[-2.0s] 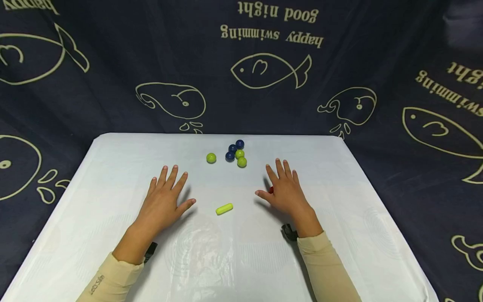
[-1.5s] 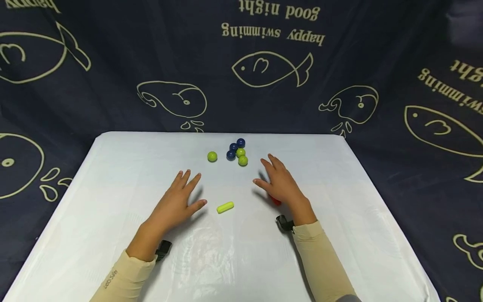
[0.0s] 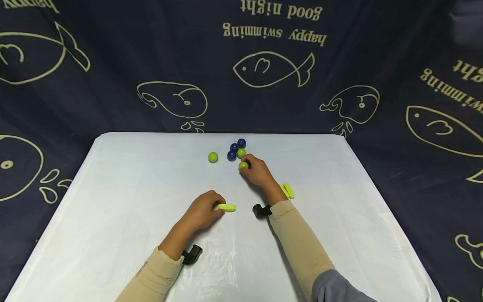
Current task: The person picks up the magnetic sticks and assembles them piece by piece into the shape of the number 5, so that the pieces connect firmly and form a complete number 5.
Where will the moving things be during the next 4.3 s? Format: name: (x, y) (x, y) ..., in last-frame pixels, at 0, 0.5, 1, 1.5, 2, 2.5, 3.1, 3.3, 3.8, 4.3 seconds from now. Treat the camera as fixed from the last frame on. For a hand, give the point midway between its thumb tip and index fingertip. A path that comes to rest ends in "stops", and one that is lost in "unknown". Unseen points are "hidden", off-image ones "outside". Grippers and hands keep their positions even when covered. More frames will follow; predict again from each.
green magnetic ball: (244, 166) (247, 177) (249, 193) (244, 200) stops
green magnetic ball: (213, 157) (213, 157) (213, 157) (213, 157) (213, 157) (213, 157) (214, 157) (214, 157) (214, 159) (211, 172)
left hand: (225, 210) (225, 207) (226, 204) (227, 203) (221, 198) (207, 168) (213, 155) (213, 155) (213, 158) (211, 173)
right hand: (242, 165) (245, 177) (245, 193) (240, 201) stops

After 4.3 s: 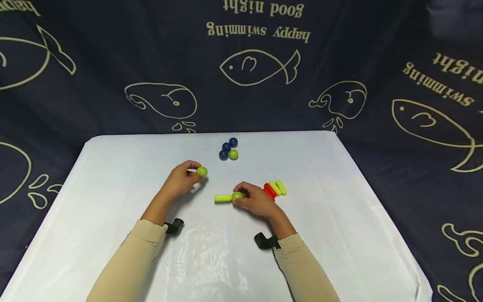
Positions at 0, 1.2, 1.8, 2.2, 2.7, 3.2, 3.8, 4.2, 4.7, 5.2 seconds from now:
green magnetic ball: (202, 172) (208, 199) (209, 199) (209, 198) (209, 194) stops
red magnetic stick: (269, 194) (269, 194) (268, 194) (267, 194) (267, 193) (266, 199) (261, 199) (257, 199) (240, 204) (216, 209)
left hand: (202, 172) (210, 200) (210, 199) (209, 197) (207, 193) stops
right hand: (234, 198) (234, 198) (236, 195) (252, 187) (266, 199) (264, 202) (259, 203) (258, 203) (242, 203) (218, 207)

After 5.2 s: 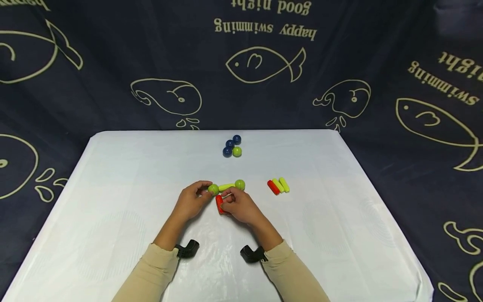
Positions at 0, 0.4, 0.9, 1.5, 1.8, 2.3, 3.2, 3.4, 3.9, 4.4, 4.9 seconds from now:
green magnetic ball: (237, 152) (237, 152) (237, 152) (237, 152) (237, 152) (236, 152) (241, 159) (242, 166) (231, 197) (216, 216) (214, 218)
right hand: (222, 203) (217, 202) (217, 202) (230, 174) (240, 158) (239, 150) (239, 158) (241, 166) (232, 199) (216, 217) (214, 218)

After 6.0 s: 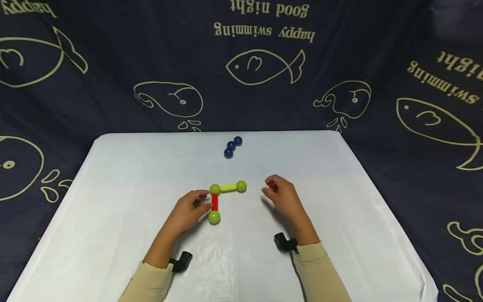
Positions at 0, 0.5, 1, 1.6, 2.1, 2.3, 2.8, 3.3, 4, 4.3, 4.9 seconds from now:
red magnetic stick: hidden (273, 187) (271, 191) (265, 194) (246, 205) (238, 209) (230, 215) stops
left hand: (210, 200) (214, 216) stops
right hand: (264, 188) (271, 191) (270, 193) (267, 196) (249, 207) (242, 212) (234, 217) (234, 216) (234, 217) (234, 217) (240, 181)

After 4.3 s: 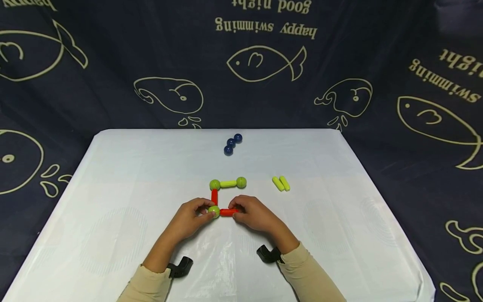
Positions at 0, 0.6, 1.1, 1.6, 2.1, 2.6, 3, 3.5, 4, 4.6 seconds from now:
dark blue magnetic ball: (228, 150) (228, 150) (228, 150) (227, 151) (230, 153) (247, 164) (251, 192) (247, 208) stops
right hand: (233, 214) (240, 178) (232, 152) (227, 151) (228, 155) (244, 165) (249, 194) (244, 211) (241, 212) (263, 191)

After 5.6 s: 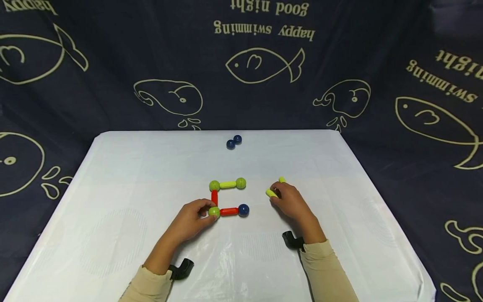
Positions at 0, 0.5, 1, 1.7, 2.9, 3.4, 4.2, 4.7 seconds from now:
yellow-green magnetic stick: (228, 185) (228, 179) (229, 172) stops
green magnetic ball: (241, 183) (241, 178) (241, 171) stops
green magnetic ball: (214, 185) (215, 180) (217, 173) stops
red magnetic stick: (214, 198) (216, 193) (217, 184) stops
green magnetic ball: (214, 212) (215, 206) (216, 197) stops
red magnetic stick: (229, 211) (230, 205) (230, 196) stops
dark blue magnetic ball: (243, 210) (244, 204) (244, 195) stops
yellow-green magnetic stick: (271, 194) (264, 199) (254, 207) (248, 209) stops
left hand: (216, 214) (217, 208) (217, 198) (217, 196) (217, 196) (217, 196) (223, 163) (231, 143)
right hand: (272, 196) (264, 200) (254, 205) (248, 207) (244, 194) stops

